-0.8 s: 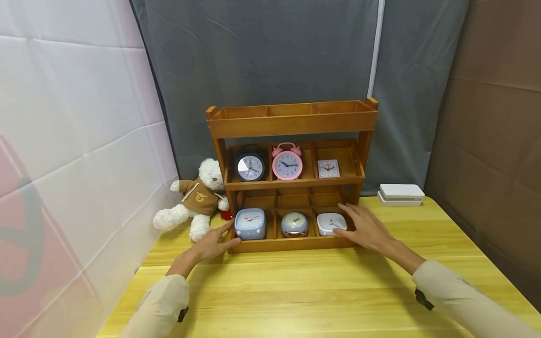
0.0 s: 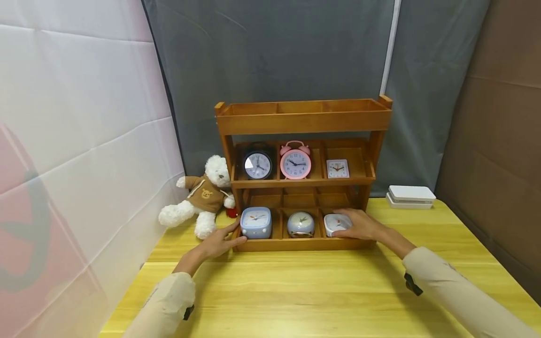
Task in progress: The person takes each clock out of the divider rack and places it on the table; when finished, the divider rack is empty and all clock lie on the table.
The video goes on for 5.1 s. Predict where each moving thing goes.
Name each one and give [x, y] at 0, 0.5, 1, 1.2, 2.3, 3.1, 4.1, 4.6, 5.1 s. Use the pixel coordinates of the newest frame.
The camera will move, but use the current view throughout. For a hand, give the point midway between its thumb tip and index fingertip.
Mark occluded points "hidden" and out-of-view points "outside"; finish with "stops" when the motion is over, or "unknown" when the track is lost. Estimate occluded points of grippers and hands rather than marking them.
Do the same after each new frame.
white rounded-square alarm clock: [337, 224] [337, 224] [340, 222] [346, 218] [394, 226] [390, 226] [382, 216] stops
right hand: [321, 222] [319, 226] [321, 222] [327, 218] [372, 223] [369, 225] [364, 214] [358, 215] [335, 217]

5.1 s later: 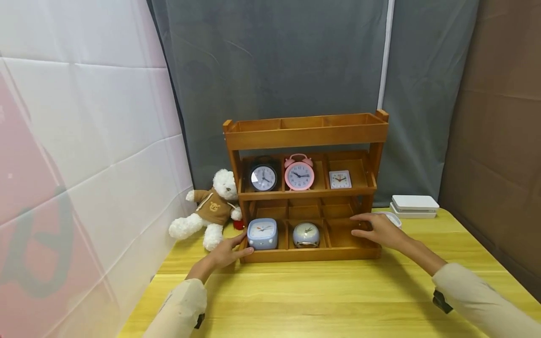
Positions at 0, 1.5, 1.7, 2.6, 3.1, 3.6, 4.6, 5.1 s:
round silver-blue alarm clock: [306, 235] [305, 235] [305, 235] [305, 227] [334, 222] [378, 222] [422, 228] [420, 234]
right hand: [339, 225] [290, 231] [288, 233] [287, 225] [316, 219] [359, 219] [403, 225] [402, 229]

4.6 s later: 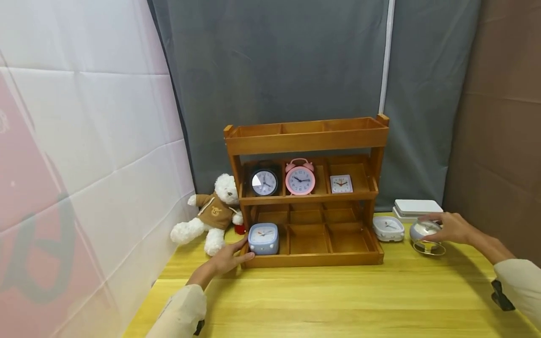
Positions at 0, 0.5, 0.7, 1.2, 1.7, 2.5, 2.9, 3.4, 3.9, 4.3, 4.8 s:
round silver-blue alarm clock: [425, 233] [423, 239] [422, 239] [422, 240] [419, 233] [414, 230] stops
right hand: [406, 229] [405, 234] [405, 234] [406, 237] [404, 229] [388, 223] [371, 227] [341, 231] [312, 230] [291, 230] [267, 232]

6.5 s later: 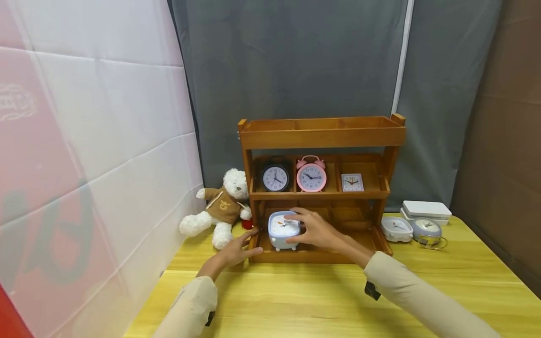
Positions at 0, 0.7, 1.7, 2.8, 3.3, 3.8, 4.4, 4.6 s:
light blue rounded-square alarm clock: [284, 229] [330, 229] [400, 224] [414, 246] [416, 247] [436, 250] [452, 252] [453, 253]
right hand: [274, 228] [318, 228] [387, 222] [400, 243] [401, 243] [421, 246] [435, 246] [437, 246]

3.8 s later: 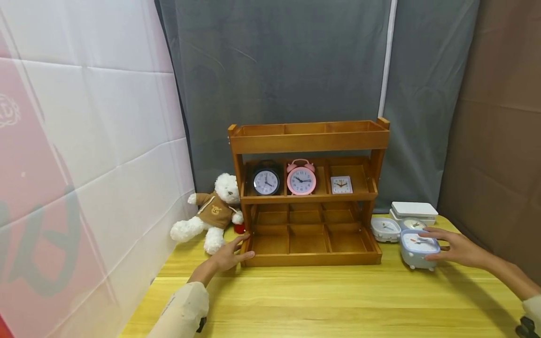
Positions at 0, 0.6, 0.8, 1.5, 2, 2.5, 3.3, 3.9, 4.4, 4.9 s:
light blue rounded-square alarm clock: [420, 249] [436, 250] [438, 251] [436, 251] stops
right hand: [409, 245] [422, 246] [424, 245] [414, 241] [407, 226] [370, 192] [334, 179] [330, 181] [331, 180] [334, 176]

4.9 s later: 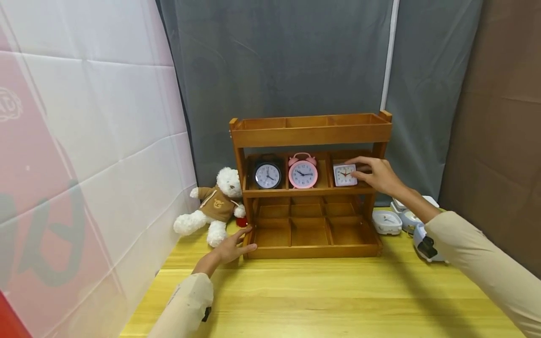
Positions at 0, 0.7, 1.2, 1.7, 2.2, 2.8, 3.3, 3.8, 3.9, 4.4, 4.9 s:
small square lilac clock: [345, 175] [361, 183] [380, 202] [390, 227] [392, 237] [391, 245] stops
right hand: [336, 170] [352, 179] [369, 197] [379, 220] [379, 229] [381, 235] [377, 241] [377, 237] [376, 234] [366, 212] [348, 191]

